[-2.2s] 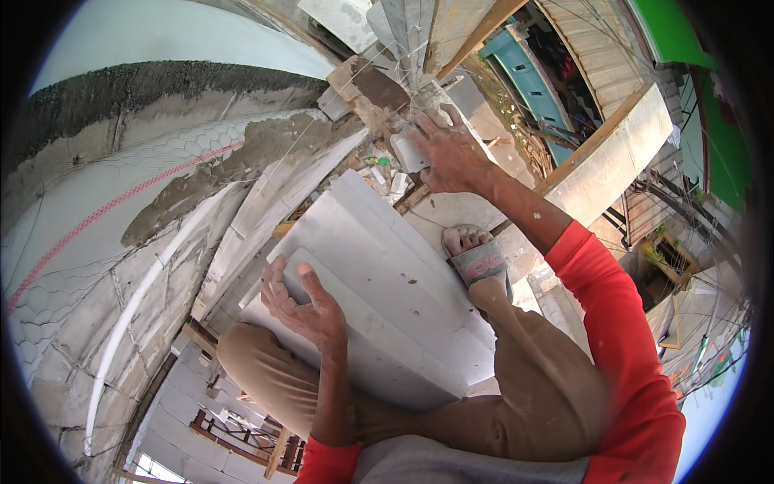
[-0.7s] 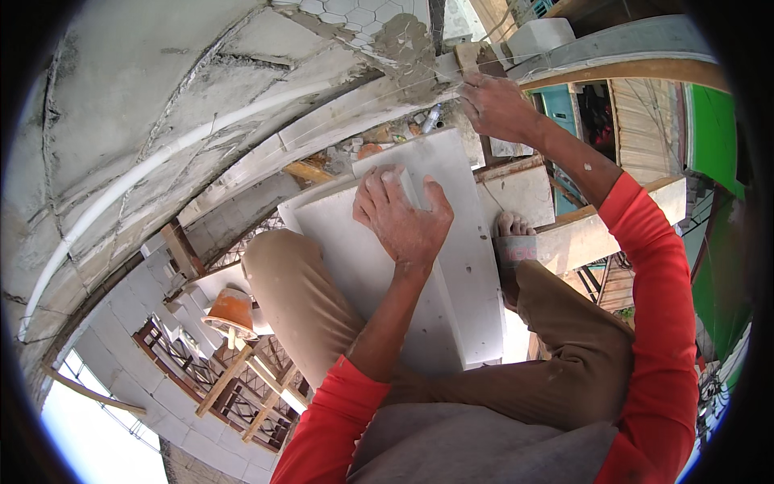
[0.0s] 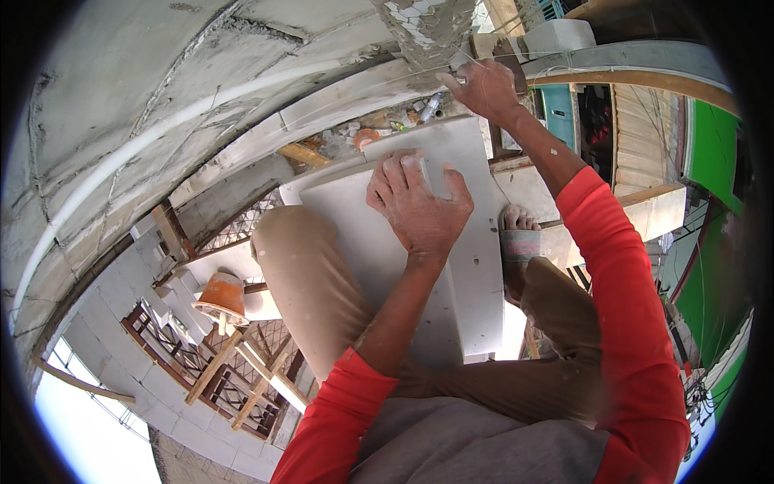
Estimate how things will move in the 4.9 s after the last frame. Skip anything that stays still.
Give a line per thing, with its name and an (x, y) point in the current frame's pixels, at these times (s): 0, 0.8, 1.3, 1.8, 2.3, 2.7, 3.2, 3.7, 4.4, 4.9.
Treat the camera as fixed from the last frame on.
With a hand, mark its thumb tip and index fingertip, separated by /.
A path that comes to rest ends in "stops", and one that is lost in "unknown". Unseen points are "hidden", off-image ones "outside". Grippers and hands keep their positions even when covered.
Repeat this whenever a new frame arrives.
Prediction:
left hand: (442, 171)/(420, 153) (444, 172)/(419, 153) (443, 173)/(419, 154) (444, 172)/(419, 153) (443, 172)/(419, 153) (443, 158)/(422, 142) (401, 82)/(396, 79) (424, 70)/(402, 79) (425, 72)/(418, 76) (427, 67)/(428, 71)
right hand: (444, 81)/(463, 80) (435, 75)/(462, 79) (449, 68)/(468, 54) (449, 74)/(457, 48) (390, 13)/outside (389, 5)/outside (369, 10)/outside (370, 7)/outside (371, 12)/outside (374, 8)/outside

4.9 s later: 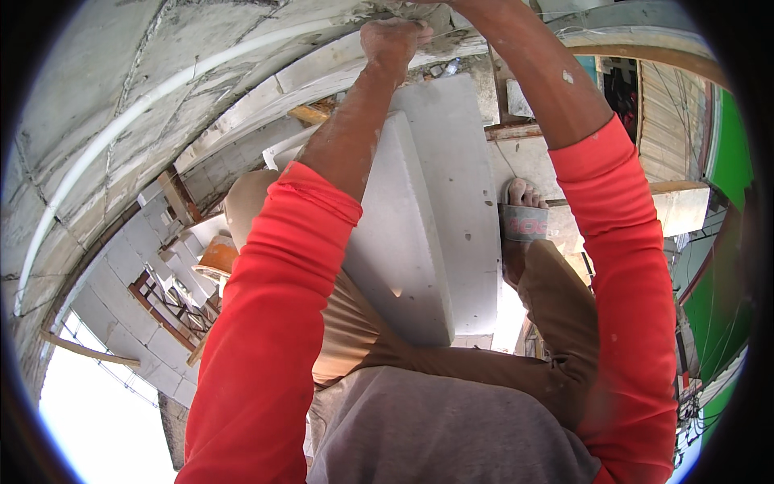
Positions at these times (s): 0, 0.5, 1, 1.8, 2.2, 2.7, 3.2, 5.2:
left hand: (421, 23)/(423, 27) (420, 28)/(412, 29) (418, 28)/(409, 27) (408, 26)/(391, 30) (409, 25)/(399, 32) (413, 24)/(402, 34) (394, 26)/(387, 30) (402, 18)/(406, 19)

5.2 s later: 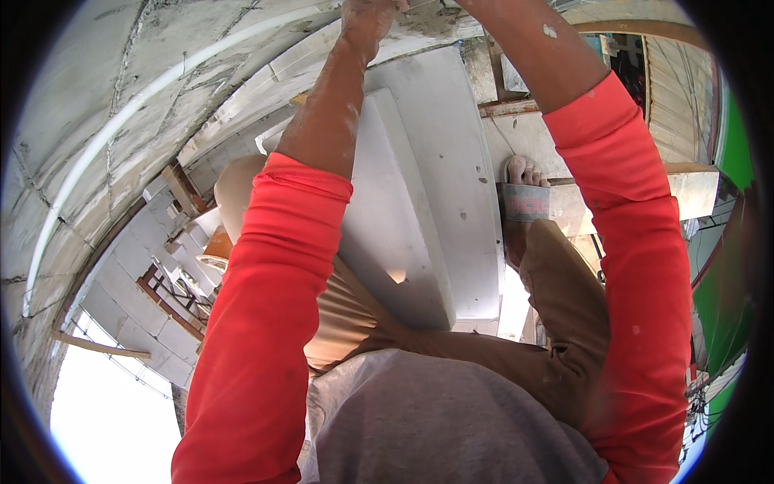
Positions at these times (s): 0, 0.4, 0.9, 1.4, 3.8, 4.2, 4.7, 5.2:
left hand: outside (372, 11)/(368, 9) (358, 79)/(355, 87) (360, 79)/(360, 87) unknown

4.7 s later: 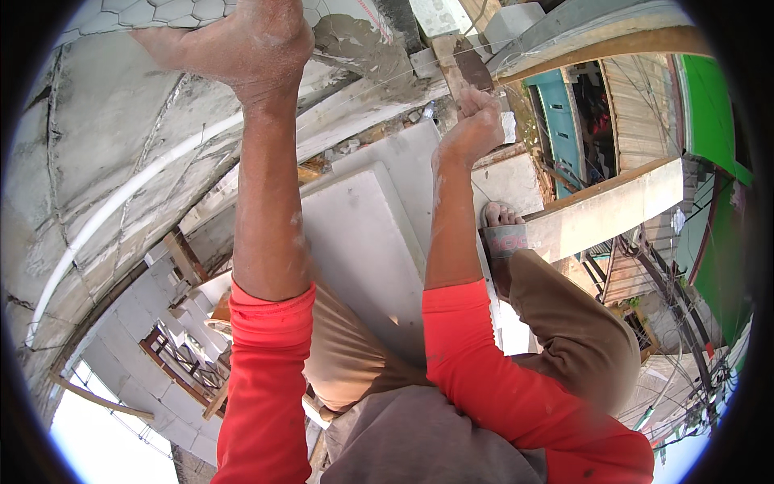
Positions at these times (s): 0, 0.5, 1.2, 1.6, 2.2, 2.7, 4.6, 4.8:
left hand: outside outside (369, 203)/(321, 195) (369, 202)/(325, 195) (366, 202)/(322, 195) (446, 126)/(432, 113) (496, 34)/(481, 31) (499, 37)/(487, 33)
right hand: (486, 100)/(468, 89) (429, 124)/(435, 125) (441, 122)/(441, 127) (494, 57)/(487, 49) (547, 47)/(537, 46) (536, 41)/(529, 42) (544, 33)/(537, 31) (550, 38)/(541, 39)

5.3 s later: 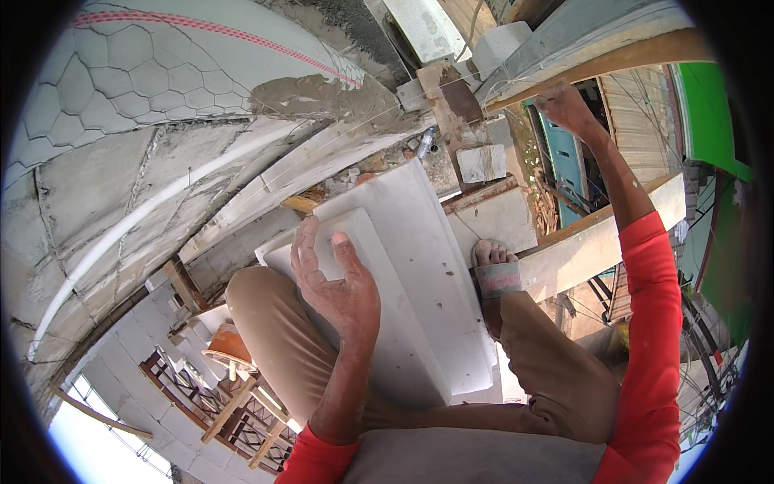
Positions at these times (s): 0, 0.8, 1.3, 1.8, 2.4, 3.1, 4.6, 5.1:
hammer with yellow handle: hidden (285, 323) (285, 323) (295, 308) (282, 318) (277, 211) (411, 115) (398, 123)
left hand: (345, 235)/(316, 221) (371, 270)/(331, 249) (374, 275)/(337, 250) (303, 323)/(300, 316) (301, 323)/(303, 323) (241, 294)/(231, 273) (314, 263)/(300, 271) (317, 263)/(303, 273)
right hand: (537, 101)/(541, 107) (330, 242)/(314, 216) (334, 234)/(331, 212) (336, 231)/(341, 208) (330, 239)/(321, 211) (355, 231)/(341, 198) (453, 116)/(452, 105) (457, 123)/(417, 105)

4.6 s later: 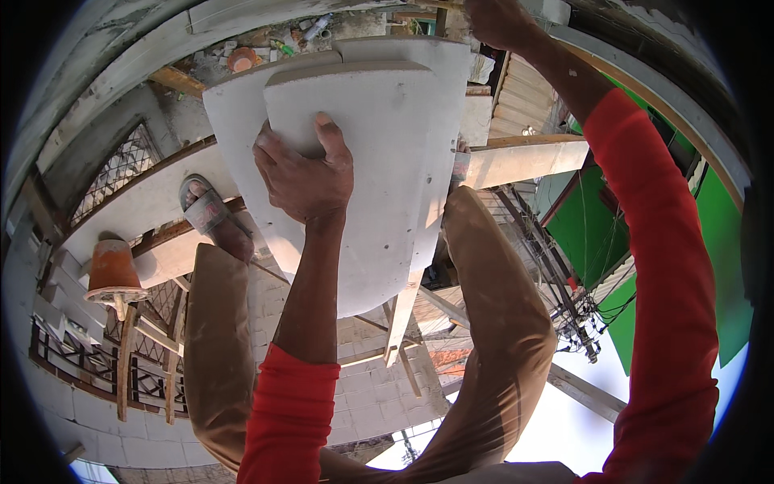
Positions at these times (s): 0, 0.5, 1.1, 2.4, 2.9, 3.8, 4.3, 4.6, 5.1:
hammer with yellow handle: (443, 4) (426, 3) (472, 58) (393, 201) (392, 190) (358, 163) (369, 172) (369, 179) (402, 191)
left hand: (323, 115)/(274, 129) (327, 116)/(278, 132) (333, 119)/(282, 128) (199, 355)/(198, 343) (192, 348)/(200, 342) (157, 309)/(167, 301) (135, 343)/(147, 339) (140, 339)/(146, 333) (109, 316)/(91, 305)
right hand: (482, 26)/(477, 16) (479, 32)/outside (515, 119)/(517, 121) (356, 185)/(414, 132) (360, 185)/(403, 159) (319, 194)/(384, 145) (327, 191)/(381, 154) (324, 198)/(388, 156) (374, 180)/(415, 139)

